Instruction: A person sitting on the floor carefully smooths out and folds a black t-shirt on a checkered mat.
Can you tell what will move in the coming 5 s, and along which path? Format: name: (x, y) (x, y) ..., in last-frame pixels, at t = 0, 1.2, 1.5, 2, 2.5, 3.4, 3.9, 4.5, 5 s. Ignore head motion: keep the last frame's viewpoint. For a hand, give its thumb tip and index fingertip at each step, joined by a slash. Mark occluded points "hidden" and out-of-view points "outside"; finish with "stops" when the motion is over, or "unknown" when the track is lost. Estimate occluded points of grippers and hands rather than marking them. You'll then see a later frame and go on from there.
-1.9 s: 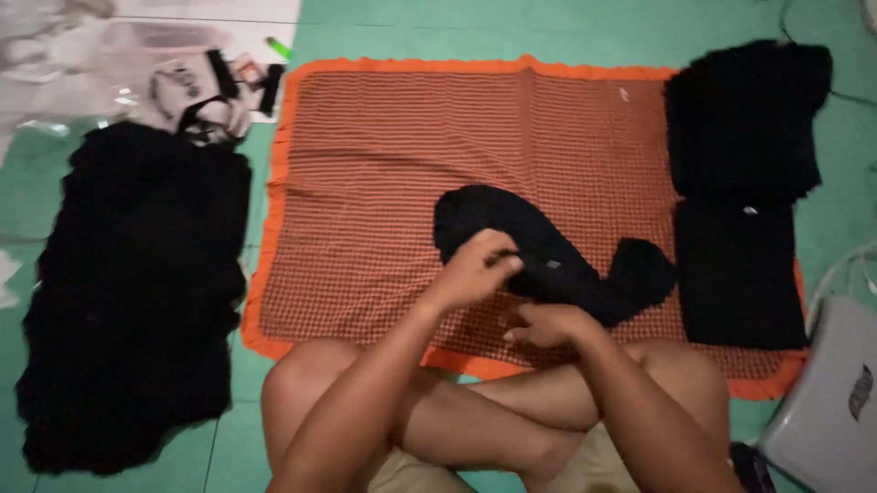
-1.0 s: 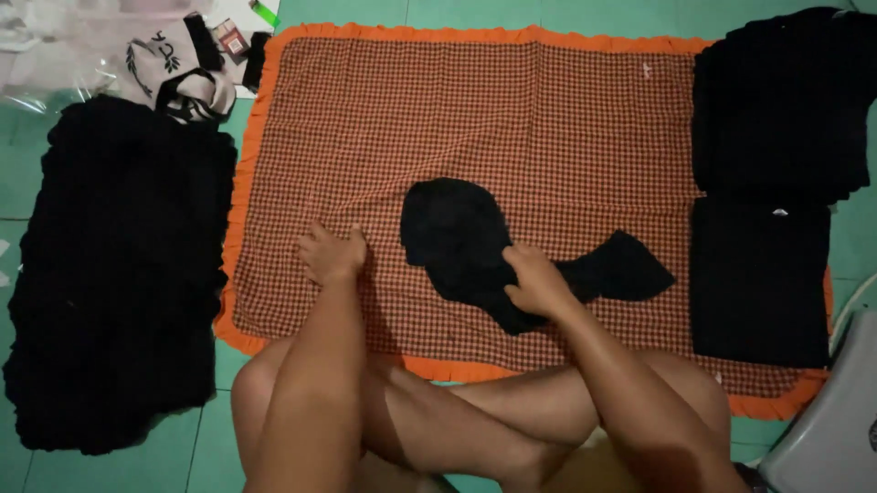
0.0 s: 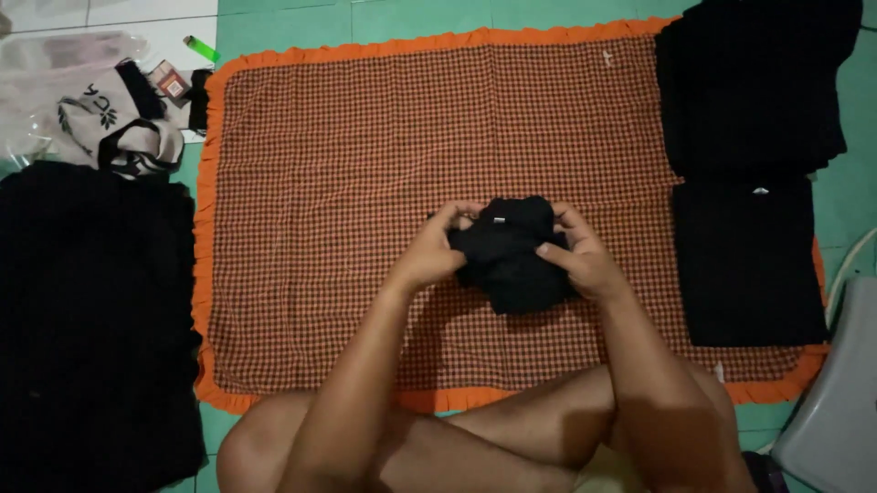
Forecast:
black t-shirt: (510, 255) (493, 249) (497, 250) (498, 254) (495, 264) stops
left hand: (469, 264)/(486, 210) (408, 246)/(416, 219) (436, 248)/(448, 227) (433, 275)/(476, 221) (397, 247)/(424, 237) (431, 238)/(426, 230) (419, 223)/(425, 214) (453, 226)/(454, 219) (457, 230)/(453, 215)
right hand: (534, 248)/(537, 217) (564, 248)/(562, 241) (545, 261)/(533, 232) (554, 261)/(573, 252) (549, 231)/(552, 242) (559, 245)/(566, 240) (563, 238)/(564, 227) (551, 237)/(550, 228) (553, 242)/(551, 234)

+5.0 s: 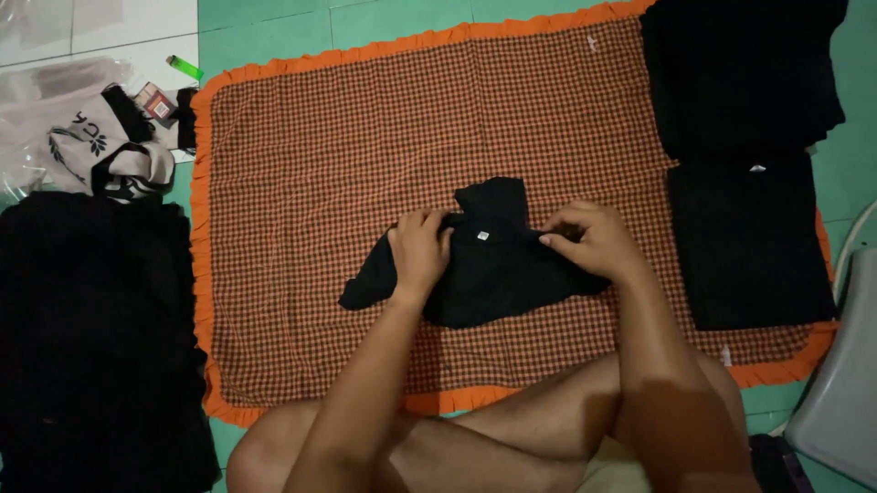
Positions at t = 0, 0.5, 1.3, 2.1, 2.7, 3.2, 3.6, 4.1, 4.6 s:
black t-shirt: (489, 264) (492, 258) (509, 257) (509, 250) (499, 245) (497, 244) (503, 238) stops
left hand: (449, 230)/(445, 215) (433, 217)/(426, 208) (469, 234)/(475, 223) (450, 239)/(449, 229) (383, 210)/(389, 207) (391, 188)/(400, 181) (386, 181)/(394, 176) (399, 184)/(408, 180) (389, 199)/(395, 191)
right hand: (545, 236)/(543, 228) (557, 222)/(557, 213) (589, 191)/(602, 186) (546, 207)/(544, 181) (537, 218)/(545, 183) (556, 212)/(551, 188) (569, 204)/(568, 169) (575, 199)/(581, 155) (567, 212)/(573, 161)

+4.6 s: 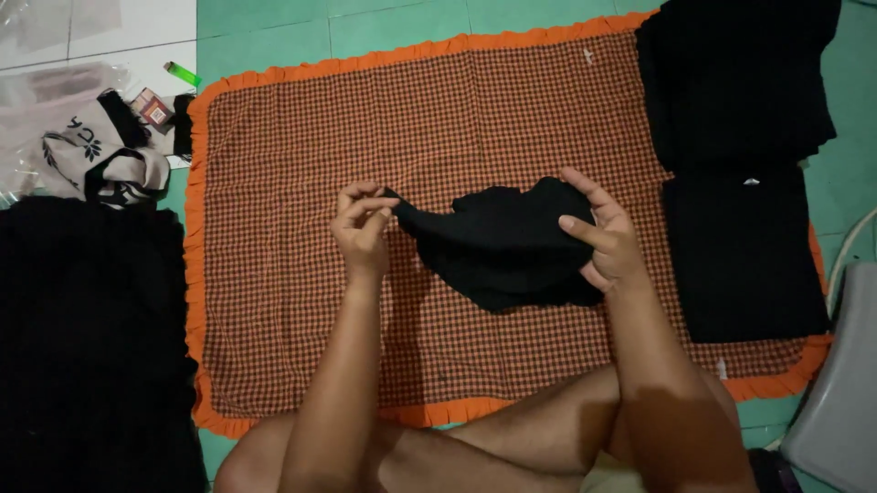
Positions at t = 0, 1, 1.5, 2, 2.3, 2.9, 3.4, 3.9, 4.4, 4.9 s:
black t-shirt: (504, 246) (500, 248) (499, 250) (490, 251) (480, 247) (475, 245) (497, 251) (497, 258) stops
left hand: (386, 209)/(392, 201) (396, 196)/(402, 187) (375, 198)/(381, 191) (360, 190)/(363, 169) (335, 193)/(347, 179) (327, 209)/(340, 195) (497, 241)/(504, 236) (488, 253)/(467, 253) (400, 217)/(385, 235) (453, 241)/(452, 223)
right hand: (563, 224)/(570, 174) (542, 229)/(551, 182) (552, 222)/(562, 184) (545, 228)/(555, 193) (540, 227)/(545, 201) (549, 221)/(551, 214) (513, 237)/(508, 231) (520, 263)/(527, 247) (541, 264)/(544, 238) (550, 235)/(548, 234)

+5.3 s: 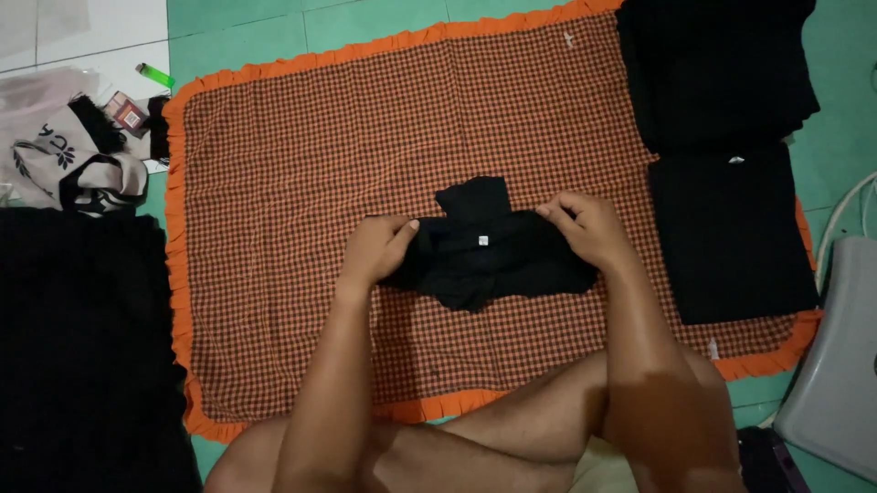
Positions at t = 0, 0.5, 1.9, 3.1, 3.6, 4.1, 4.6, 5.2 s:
black t-shirt: (482, 252) (482, 255) (476, 252) (620, 198) (635, 186) (632, 183) (640, 177) (637, 188)
left hand: (417, 222)/(414, 240) (432, 246)/(431, 240) (423, 215)/(412, 230) (532, 173)/(549, 125) (532, 113)/(549, 101) (530, 179)/(549, 165) (570, 176)/(576, 170) (535, 92)/(528, 92)
right hand: (541, 206)/(541, 218) (534, 216)/(539, 222) (524, 217)/(528, 218) (662, 214)/(674, 186) (650, 215)/(660, 210) (673, 188)/(675, 192) (674, 182)/(679, 189) (597, 253)/(608, 252)

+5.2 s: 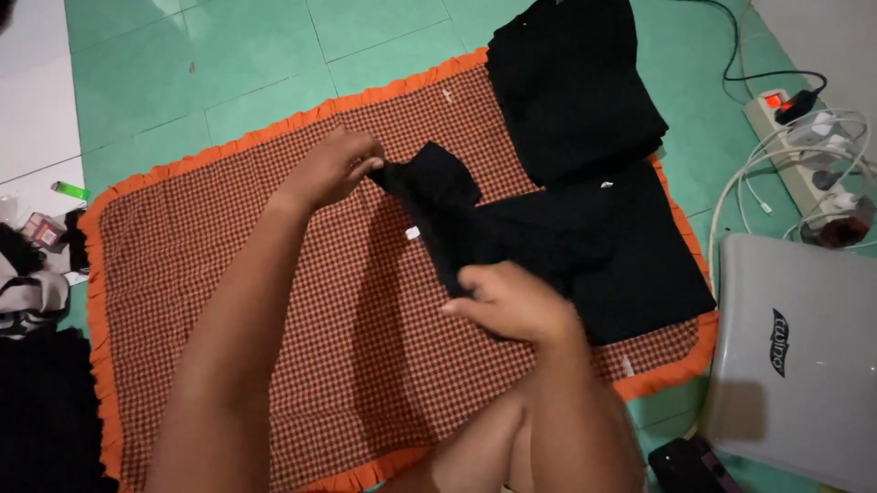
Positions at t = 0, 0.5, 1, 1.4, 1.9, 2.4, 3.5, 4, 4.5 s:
black t-shirt: (486, 236) (451, 258) (435, 263) (429, 277) (418, 277) (404, 288) (406, 288) (401, 291) (352, 300)
left hand: (383, 163)/(380, 163) (343, 219)/(332, 202) (343, 259)/(322, 239) (348, 365)/(361, 367) (351, 340)/(359, 336) (327, 329)/(334, 315) (323, 355)/(331, 349) (326, 342)/(332, 337) (280, 347)/(279, 333)
right hand: (451, 306)/(468, 301) (354, 346)/(363, 333) (356, 365)/(352, 337) (365, 374)/(358, 356) (383, 387)/(386, 358) (342, 396)/(344, 378) (355, 235)/(337, 230) (333, 212)/(318, 206) (255, 191)/(252, 181)

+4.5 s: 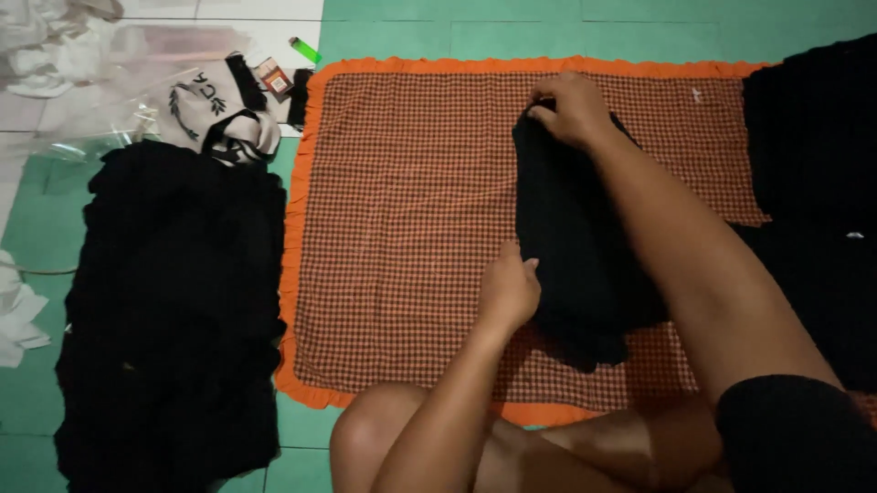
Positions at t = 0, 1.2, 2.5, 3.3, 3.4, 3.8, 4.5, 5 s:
black t-shirt: (603, 244) (521, 220) (523, 237) (531, 239) (539, 238) (533, 234) (537, 219) (536, 229)
left hand: (531, 260)/(519, 249) (377, 283)/(376, 277) (536, 328)/(501, 319) (507, 341)/(483, 324) (529, 321)/(512, 314) (529, 225)/(551, 204) (596, 307)/(581, 283) (537, 335)/(535, 315)
right hand: (530, 111)/(530, 100) (387, 126)/(385, 122) (661, 309)/(675, 297) (689, 310)/(693, 308) (683, 328)/(692, 326) (674, 274)/(681, 272) (679, 264)/(707, 264) (680, 276)/(695, 279)

